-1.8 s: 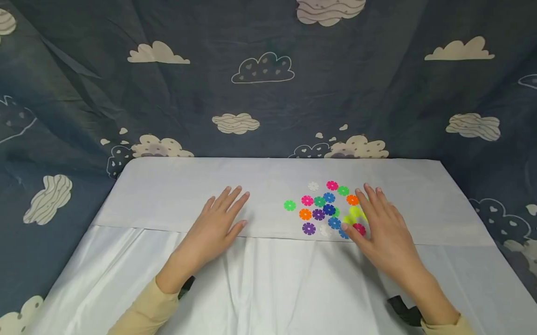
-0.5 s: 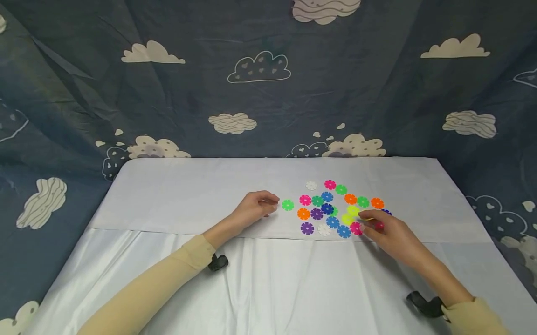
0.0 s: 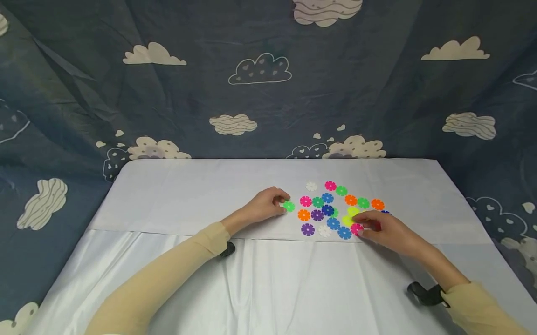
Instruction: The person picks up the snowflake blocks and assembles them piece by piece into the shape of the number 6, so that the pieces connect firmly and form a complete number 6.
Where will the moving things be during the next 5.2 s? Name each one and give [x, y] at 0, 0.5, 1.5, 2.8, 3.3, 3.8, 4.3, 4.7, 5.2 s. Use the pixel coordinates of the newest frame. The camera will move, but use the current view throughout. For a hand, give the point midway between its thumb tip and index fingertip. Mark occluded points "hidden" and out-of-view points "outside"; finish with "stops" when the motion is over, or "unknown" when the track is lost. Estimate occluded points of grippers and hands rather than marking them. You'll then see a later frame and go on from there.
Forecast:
green snowflake block: [289, 207] [288, 207] [280, 209] [265, 213] [268, 222] [273, 230] [276, 234] [277, 239] [276, 239]
pink snowflake block: [357, 229] [358, 230] [360, 230] [321, 217] [311, 221] [299, 230] [290, 235] stops
left hand: [295, 204] [297, 206] [288, 208] [274, 209] [277, 217] [281, 224] [286, 228] stops
right hand: [361, 227] [361, 230] [363, 229] [328, 215] [319, 222] [305, 230] [298, 238] [296, 241] [294, 237]

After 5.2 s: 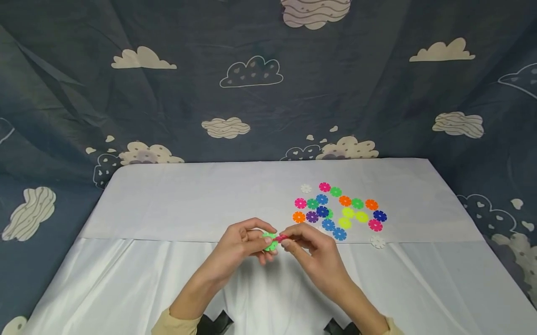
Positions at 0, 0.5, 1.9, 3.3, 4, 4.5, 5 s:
green snowflake block: [270, 242] [264, 233] [257, 229] [259, 231] [263, 233] [268, 238] [267, 240]
pink snowflake block: [280, 238] [275, 230] [268, 225] [269, 227] [274, 229] [280, 236] [279, 240]
blue snowflake block: [339, 234] hidden [339, 234] [323, 224] [307, 228] [295, 233] [290, 239]
left hand: [281, 235] [274, 228] [268, 223] [270, 225] [274, 227] [281, 232] [281, 235]
right hand: [289, 239] [319, 218] [343, 232] [329, 222] [313, 223] [303, 230] [297, 236]

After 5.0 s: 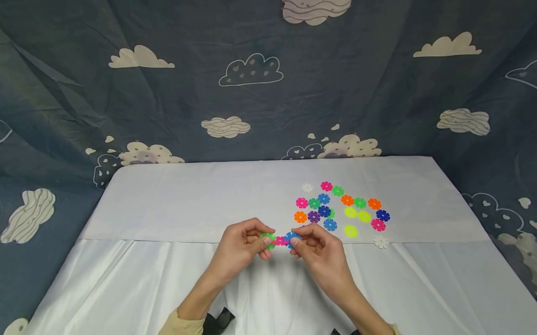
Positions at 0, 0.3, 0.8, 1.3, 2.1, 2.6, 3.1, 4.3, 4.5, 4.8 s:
green snowflake block: [268, 241] [270, 241] [271, 253] [264, 255] [252, 249] [250, 248] [251, 249] [255, 251] [256, 253] [260, 257]
pink snowflake block: [280, 241] [283, 239] [282, 245] [274, 248] [257, 239] [256, 238] [257, 238] [260, 240] [261, 242] [265, 246]
blue snowflake block: [291, 240] [293, 236] [289, 237] [280, 237] [263, 226] [261, 226] [261, 226] [264, 227] [265, 230] [270, 234]
yellow snowflake block: [351, 231] [351, 231] [351, 231] [351, 231] [351, 231] [351, 231] [351, 230] [325, 229] [318, 228] [302, 232]
left hand: [282, 236] [283, 236] [290, 238] [287, 238] [270, 229] [268, 228] [269, 228] [271, 229] [272, 231] [276, 236]
right hand: [298, 237] [300, 233] [295, 234] [294, 236] [343, 224] [357, 227] [354, 231] [328, 225] [322, 224] [312, 229]

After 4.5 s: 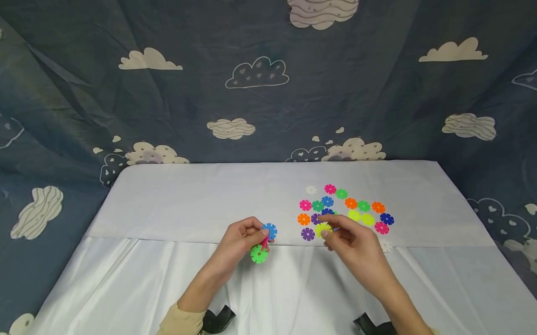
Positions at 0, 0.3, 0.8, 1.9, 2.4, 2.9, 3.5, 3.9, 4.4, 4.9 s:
green snowflake block: [259, 254] [263, 258] [268, 264] [271, 269] [262, 254] [255, 249] [254, 250] [253, 250] stops
pink snowflake block: [265, 243] [269, 247] [275, 252] [276, 256] [264, 241] [257, 237] [256, 237] [256, 237] stops
blue snowflake block: [269, 231] [274, 235] [281, 241] [281, 245] [265, 229] [257, 225] [257, 225] [257, 225] [259, 227] [260, 229]
yellow snowflake block: [323, 230] [307, 233] [295, 238] [292, 240] [273, 221] [265, 215] [265, 216] [264, 217] [265, 219] [268, 221]
white snowflake block: [387, 247] [387, 247] [387, 247] [387, 247] [387, 247] [387, 247] [387, 247] [384, 245] [381, 243] [347, 230]
left hand: [276, 232] [280, 237] [288, 242] [290, 244] [274, 229] [267, 224] [266, 225] [266, 225] [268, 226] [270, 227]
right hand: [326, 226] [316, 231] [305, 237] [302, 236] [334, 220] [364, 224] [385, 240] [389, 242] [387, 239] [355, 225]

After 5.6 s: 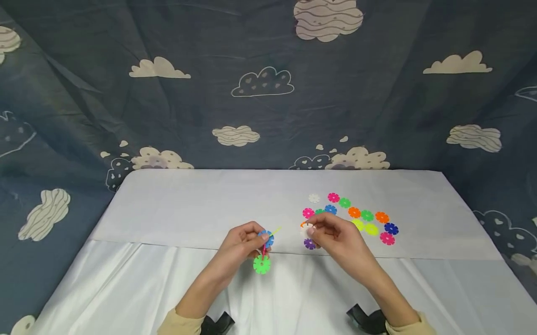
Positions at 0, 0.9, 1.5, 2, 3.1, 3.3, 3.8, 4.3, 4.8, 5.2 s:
green snowflake block: [262, 264] [261, 270] [262, 275] [260, 273] [270, 271] [269, 268] [272, 267] stops
pink snowflake block: [264, 251] [264, 258] [266, 262] [263, 261] stops
blue snowflake block: [267, 239] [270, 245] [271, 251] [269, 250] [260, 250] stops
yellow snowflake block: [276, 232] [279, 240] [280, 244] [277, 243] [265, 239] [262, 236] stops
white snowflake block: [308, 230] [289, 234] [289, 237] [286, 237] [270, 226] [266, 224] [264, 224] stops
purple snowflake block: [310, 244] [310, 244] [310, 244] [310, 244] [310, 244] [310, 244] [310, 244] [309, 242] [287, 220] [273, 216]
left hand: [277, 237] [279, 245] [279, 249] [277, 245] [277, 228] [273, 226] stops
right hand: [314, 228] [294, 230] [293, 235] [290, 234] [304, 239] [315, 241] [315, 242] [313, 244] [292, 220] [280, 218]

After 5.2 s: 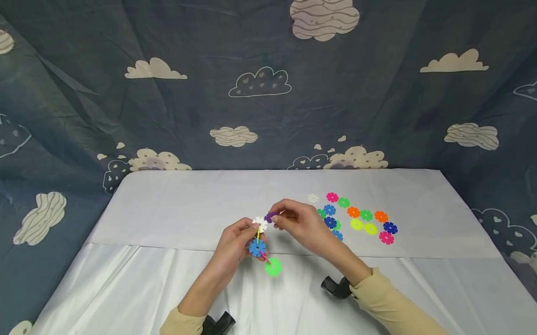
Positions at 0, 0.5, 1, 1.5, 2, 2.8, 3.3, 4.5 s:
green snowflake block: [273, 267] [269, 275] [266, 278] [277, 270] [274, 260] [277, 254] [276, 255] [281, 271]
purple snowflake block: [271, 218] [268, 224] [267, 227] [264, 220] [256, 215] [254, 212] [255, 212] [270, 221]
white snowflake block: hidden hidden hidden hidden hidden [328, 247] [322, 241] [281, 213]
right hand: [279, 218] [278, 225] [278, 230] [290, 224] [322, 233] [335, 246] [327, 240] [286, 209]

